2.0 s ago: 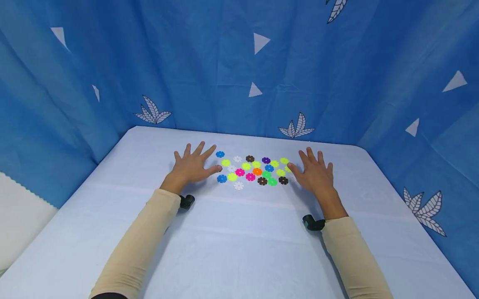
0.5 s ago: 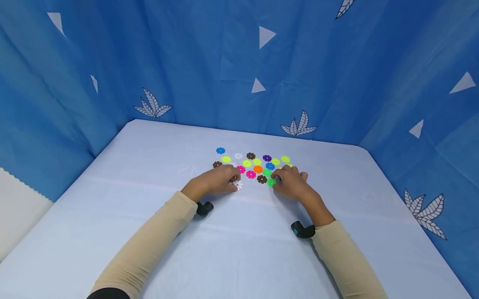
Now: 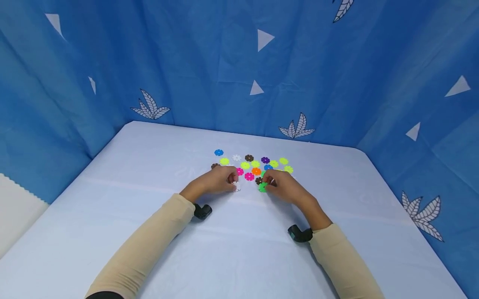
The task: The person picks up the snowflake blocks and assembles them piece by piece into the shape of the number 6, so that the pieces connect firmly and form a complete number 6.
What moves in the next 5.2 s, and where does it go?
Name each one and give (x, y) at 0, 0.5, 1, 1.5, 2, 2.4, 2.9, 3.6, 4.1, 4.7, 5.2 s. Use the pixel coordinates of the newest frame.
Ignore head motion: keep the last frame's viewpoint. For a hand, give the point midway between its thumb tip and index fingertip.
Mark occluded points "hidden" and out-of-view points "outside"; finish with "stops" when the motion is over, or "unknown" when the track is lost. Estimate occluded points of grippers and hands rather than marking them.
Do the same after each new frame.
green snowflake block: (263, 187) (255, 190) (251, 193) (250, 193) (250, 191) (250, 187) (250, 186) stops
brown snowflake block: (283, 181) (283, 181) (283, 181) (283, 181) (283, 181) (281, 181) (280, 183) (261, 182) (256, 183) stops
left hand: (235, 188) (241, 190) (243, 194) (244, 193) (247, 193) (244, 190) (245, 188) stops
right hand: (264, 188) (255, 193) (252, 197) (251, 198) (251, 195) (279, 180) (282, 184) (264, 181) (258, 182) (255, 180) (254, 181)

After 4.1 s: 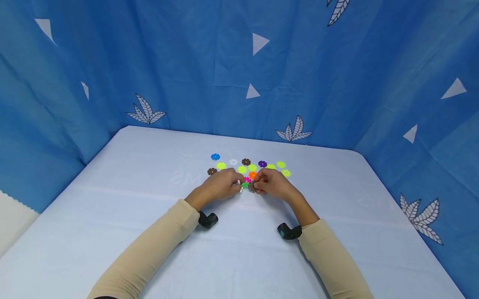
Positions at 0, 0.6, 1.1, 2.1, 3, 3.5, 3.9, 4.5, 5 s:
white snowflake block: (240, 189) (239, 191) (238, 193) hidden (235, 197) (234, 198) (231, 199) (233, 201) (233, 203)
green snowflake block: (245, 185) (245, 187) (244, 188) (241, 186) (240, 185) (240, 191) (238, 193) stops
brown snowflake block: (252, 188) (251, 188) (250, 188) (246, 184) (245, 185) (244, 188) (242, 188) stops
brown snowflake block: hidden hidden hidden (257, 185) (255, 187) (250, 188) stops

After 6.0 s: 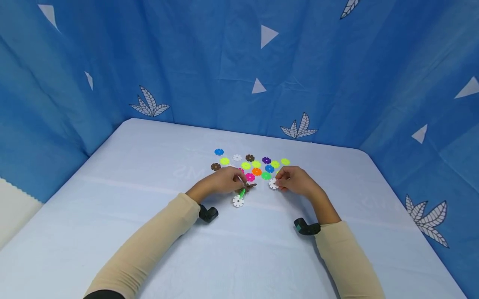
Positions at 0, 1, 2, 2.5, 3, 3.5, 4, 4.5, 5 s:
white snowflake block: (273, 184) (259, 186) stops
neon yellow snowflake block: (291, 170) (291, 170) (291, 170) (291, 170) (290, 170) (293, 178) (278, 184) (265, 186) (263, 187)
right hand: (277, 183) (262, 185) (259, 188) (264, 182) (291, 172) (294, 180) (279, 185) (267, 188) (264, 189)

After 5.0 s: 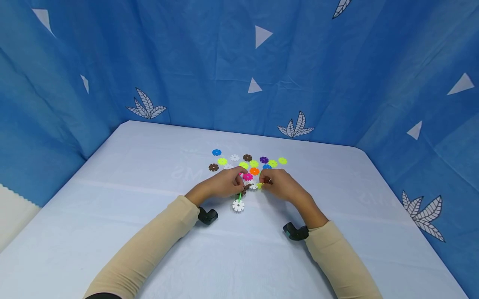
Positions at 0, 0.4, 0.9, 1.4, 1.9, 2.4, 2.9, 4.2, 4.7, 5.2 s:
white snowflake block: (238, 205) (238, 206) (237, 205) (238, 208) (236, 211) (237, 213) (237, 213) stops
green snowflake block: (240, 197) (240, 197) (240, 197) (240, 200) (236, 202) (235, 203) stops
brown snowflake block: (242, 193) (241, 193) (240, 193) (241, 196) (235, 195) (233, 196) stops
brown snowflake block: (247, 188) (246, 188) (246, 189) (245, 189) hidden hidden hidden (235, 195) stops
white snowflake block: (253, 187) (252, 187) (251, 184) (251, 185) (246, 187) (243, 188) (243, 188) stops
neon yellow snowflake block: (260, 186) (259, 186) (257, 185) (256, 185) (254, 187) (250, 186) (249, 186) (248, 189) (248, 188) (246, 184)
neon yellow snowflake block: hidden hidden hidden hidden hidden (280, 176) (279, 182) (254, 188) (255, 188) (253, 184)
right hand: (261, 188) (260, 189) (259, 189) (258, 188) (265, 180) (280, 178) (279, 182) (257, 187) (264, 177) (269, 184)

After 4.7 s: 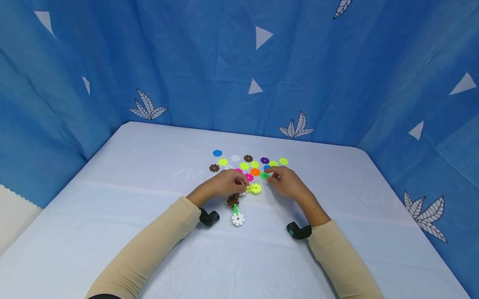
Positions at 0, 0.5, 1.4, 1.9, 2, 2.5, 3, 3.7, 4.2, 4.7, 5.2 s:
white snowflake block: (238, 219) (240, 217) (254, 219) (254, 219) (253, 219) (251, 221) stops
green snowflake block: (236, 210) (237, 208) (248, 213) (248, 213) (247, 213) (245, 214) stops
brown snowflake block: (233, 202) (233, 200) (242, 207) (240, 208) (240, 208) (238, 208) (239, 210) (239, 211) (239, 211) (240, 211) (236, 212)
green snowflake block: (265, 176) (268, 183) (263, 184) (260, 185) (259, 185) (257, 186) (256, 184) (256, 187) stops
orange snowflake block: (255, 172) (255, 172) (255, 172) (255, 172) (255, 172) (255, 172) (255, 172) (255, 172) (262, 182) (267, 187) (262, 187)
neon yellow snowflake block: (254, 164) (254, 164) (254, 164) (254, 164) (254, 164) (254, 164) (254, 164) (254, 164) (261, 176) stops
right hand: (265, 178) (270, 184) (265, 186) (261, 188) (261, 188) (260, 189) (257, 188) (258, 175) (264, 183) (269, 186) (264, 187)

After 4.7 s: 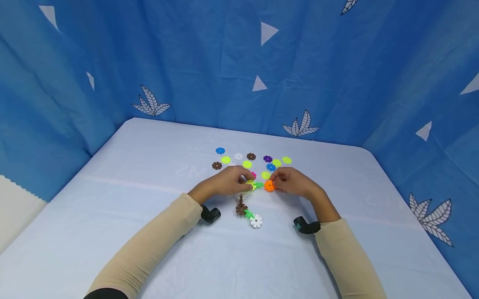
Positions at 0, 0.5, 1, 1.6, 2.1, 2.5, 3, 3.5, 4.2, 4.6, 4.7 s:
white snowflake block: (256, 221) (253, 221) (246, 223) (247, 224) (250, 218) (255, 216) (259, 217) (261, 218) stops
brown snowflake block: (242, 209) (238, 210) (234, 209) (234, 210) (236, 207) (240, 207) (243, 212) (244, 216) stops
brown snowflake block: (241, 200) (238, 201) (234, 200) (234, 201) (235, 198) (237, 198) (238, 204) (239, 209) stops
white snowflake block: (242, 196) (239, 197) hidden hidden hidden (234, 195) (235, 198) (234, 202) (233, 205) stops
neon yellow snowflake block: (252, 185) (250, 186) (247, 186) (245, 185) (242, 181) (241, 180) (243, 187) (241, 191) (238, 193) stops
green snowflake block: (259, 185) (256, 186) (254, 187) (253, 186) (251, 182) (248, 179) hidden hidden hidden hidden hidden
orange snowflake block: (269, 186) (264, 186) (262, 188) (261, 187) (258, 182) (256, 179) (253, 181) (251, 182) stops
neon yellow snowflake block: (266, 175) (266, 175) (266, 175) (266, 175) (267, 178) (270, 182) (262, 183) (259, 183) (256, 184) stops
left hand: (253, 186) (250, 188) (248, 188) (248, 188) (244, 185) (242, 184) (244, 184) (247, 183) (243, 188) stops
right hand: (272, 184) (267, 186) (264, 188) (264, 186) (269, 181) (272, 182) (265, 183) (263, 185) (260, 188) stops

